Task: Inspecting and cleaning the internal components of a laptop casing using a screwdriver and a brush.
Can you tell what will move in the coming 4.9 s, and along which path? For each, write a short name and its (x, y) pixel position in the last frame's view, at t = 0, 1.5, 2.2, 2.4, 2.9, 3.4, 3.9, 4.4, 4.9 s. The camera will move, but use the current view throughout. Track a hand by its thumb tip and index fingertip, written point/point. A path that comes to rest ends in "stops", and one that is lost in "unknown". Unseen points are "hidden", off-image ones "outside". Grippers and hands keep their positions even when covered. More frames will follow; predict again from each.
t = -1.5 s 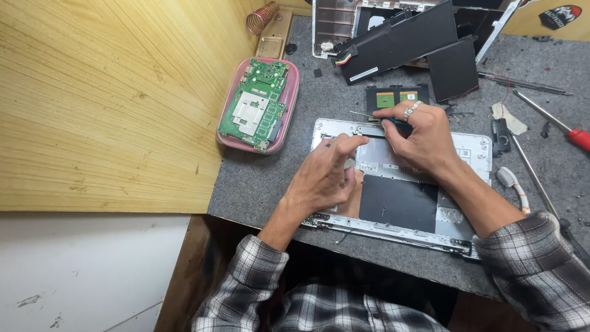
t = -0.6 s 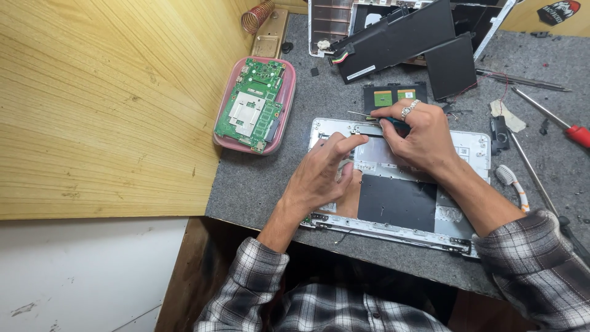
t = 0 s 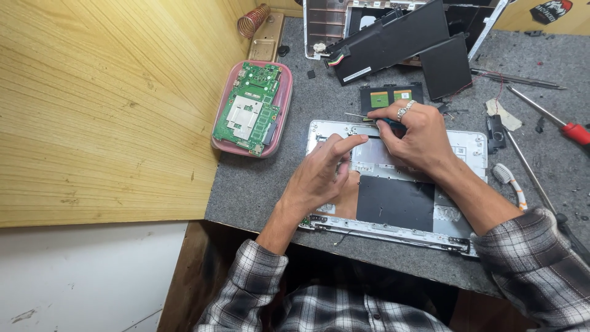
small teal-handled screwdriver: (375, 119) (378, 108) (427, 153) (437, 172) (366, 199) (307, 221) (278, 186) (289, 175) (300, 165)
orange and white toothbrush: (519, 197) (519, 197) (519, 197) (519, 197) (519, 197) (519, 197) (530, 225) (505, 217) (496, 196)
silver laptop keyboard casing: (395, 188) (395, 188) (395, 188) (395, 188) (395, 188) (395, 188) (395, 188) (393, 185) (391, 175)
left hand: (341, 164)/(363, 136) (336, 170)/(360, 137) (312, 196)/(295, 158) (317, 195)/(294, 166) (361, 276)/(349, 211) (311, 223)/(317, 247) (295, 179)/(295, 180) (328, 183)/(299, 161) (328, 180)/(299, 167)
right hand: (379, 120)/(371, 115) (383, 109)/(371, 104) (442, 168)/(434, 149) (453, 186)/(443, 169) (377, 270)/(374, 261) (394, 258)/(389, 245) (537, 249)/(534, 226) (519, 251)/(505, 212) (499, 225)/(494, 185)

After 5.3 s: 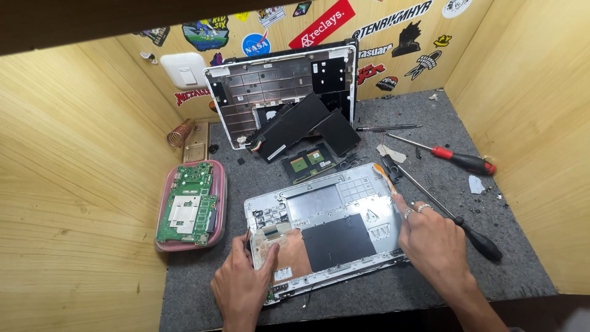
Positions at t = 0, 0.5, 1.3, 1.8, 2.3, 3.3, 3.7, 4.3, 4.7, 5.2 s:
small teal-handled screwdriver: hidden hidden (364, 258) (363, 258) (364, 255) (364, 253) (369, 252) (367, 253) (369, 253) (380, 280)
orange and white toothbrush: (398, 200) (408, 220) (405, 215) (412, 233) (408, 215) (414, 217) (409, 203) (407, 203) (397, 206) (387, 221)
silver laptop keyboard casing: (328, 226) (332, 234) (332, 237) (333, 238) (332, 235) (332, 234) (334, 233) (331, 234) (330, 235) (337, 239)
left hand: (276, 247)/(248, 242) (267, 245)/(238, 221) (364, 259)/(368, 247) (372, 259)/(366, 251) (377, 261)/(360, 240) (377, 244)/(360, 235) (375, 243)/(362, 223) (376, 246)/(361, 225) (377, 245)/(362, 228) (381, 264)/(381, 256)
right hand: (403, 218)/(396, 194) (408, 247)/(406, 217) (411, 240)/(408, 212) (422, 265)/(415, 229) (411, 239)/(408, 210) (424, 246)/(414, 221) (416, 230)/(408, 205) (412, 229)/(405, 205) (408, 229)/(397, 207) (408, 242)/(397, 217)

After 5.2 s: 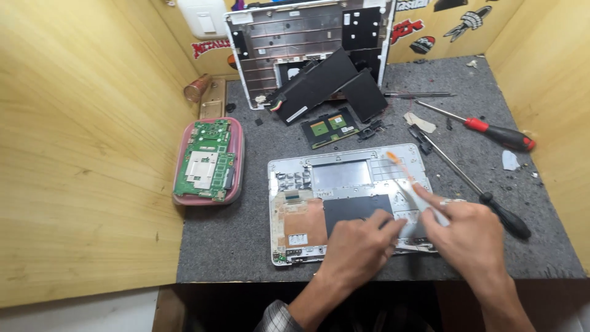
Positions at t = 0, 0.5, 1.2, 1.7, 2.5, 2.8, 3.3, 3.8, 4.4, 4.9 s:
small teal-handled screwdriver: (398, 246) (244, 249) (241, 230) (245, 226) (268, 218) (269, 219) (266, 228) (239, 224) (273, 213) (281, 215)
orange and white toothbrush: (415, 186) (446, 186) (438, 189) (437, 193) (438, 186) (435, 190) (439, 190) (324, 270) (391, 247) (390, 275)
left hand: (401, 231)/(401, 223) (255, 229)/(265, 207) (253, 206)/(259, 190) (260, 207)/(269, 202) (290, 210)/(289, 202) (292, 207)/(287, 202) (294, 215)/(291, 203) (254, 207)/(259, 197) (277, 211)/(283, 198) (284, 215)/(289, 202)
right hand: (431, 212)/(421, 187) (458, 208)/(455, 181) (448, 213)/(442, 189) (450, 215)/(447, 188) (450, 211)/(451, 182) (446, 212)/(447, 185) (449, 214)/(446, 184) (347, 288)/(323, 266) (412, 271)/(395, 244) (425, 285)/(396, 276)

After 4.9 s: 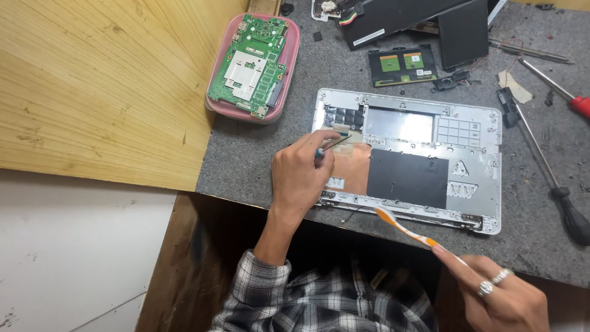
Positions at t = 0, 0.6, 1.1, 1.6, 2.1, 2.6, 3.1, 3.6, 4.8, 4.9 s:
small teal-handled screwdriver: (324, 150) (325, 152) (327, 152) (327, 153) (325, 165) (346, 217) (339, 210) (332, 219) (333, 208) (334, 210)
orange and white toothbrush: (430, 243) (403, 217) (423, 221) (409, 225) (512, 245) (495, 230) (487, 228) (486, 232) (468, 225) (463, 223)
left hand: (327, 152)/(338, 138) (329, 152)/(338, 143) (330, 151)/(342, 144) (332, 152)/(343, 144) (337, 145)/(344, 138) (355, 206)/(358, 193) (347, 203)/(349, 190) (338, 212)/(340, 213) (340, 204)/(343, 203) (339, 204)/(343, 203)
right hand: (465, 263)/(439, 246) (451, 244)/(408, 219) (471, 255)/(431, 222) (451, 259)/(415, 226) (517, 257)/(520, 243) (506, 246)/(503, 230) (503, 243)/(499, 227) (500, 246)/(496, 232) (474, 249)/(467, 228) (458, 249)/(459, 228)

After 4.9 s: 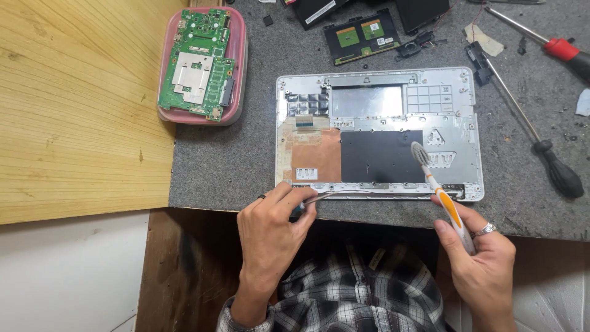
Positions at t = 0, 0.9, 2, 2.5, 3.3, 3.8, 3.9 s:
small teal-handled screwdriver: (305, 204) (325, 223) (315, 210) (312, 214) (319, 215) (326, 230) (324, 226)
orange and white toothbrush: (442, 196) (420, 198) (406, 200) (405, 197) (406, 205) (404, 202) (403, 199)
left hand: (310, 197)/(313, 196) (334, 203)/(336, 197) (311, 198)/(317, 197) (309, 200)/(304, 200) (325, 203)/(320, 198) (319, 204)/(330, 205) (317, 200)/(333, 194)
right hand: (439, 223)/(438, 201) (425, 220)/(426, 200) (416, 219)/(414, 199) (422, 220)/(413, 199) (418, 219)/(416, 210) (420, 217)/(413, 198) (418, 215)/(413, 199)

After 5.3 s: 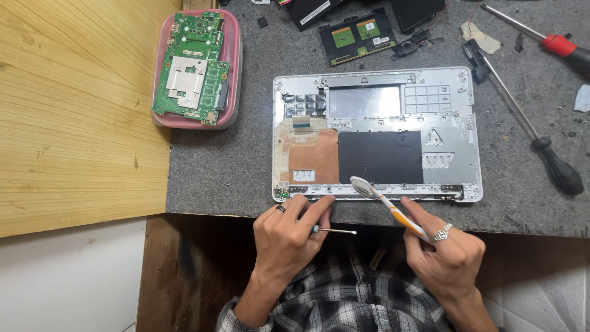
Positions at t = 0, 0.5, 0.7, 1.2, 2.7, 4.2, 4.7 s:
small teal-handled screwdriver: (324, 230) (349, 257) (359, 244) (313, 237) (231, 200) (282, 154) (303, 163)
orange and white toothbrush: (395, 211) (396, 213) (394, 209) (417, 218) (466, 190) (493, 143) (501, 165)
left hand: (324, 202)/(330, 199) (340, 223)/(361, 206) (353, 226)/(372, 200) (312, 213)/(315, 200) (232, 171)/(260, 147) (319, 149)/(311, 131) (319, 161)/(311, 135)
right hand: (421, 221)/(408, 201) (423, 220)/(410, 201) (421, 221)/(410, 198) (430, 222)/(420, 212) (483, 211)/(473, 205) (496, 172)/(495, 143) (507, 196)/(507, 165)

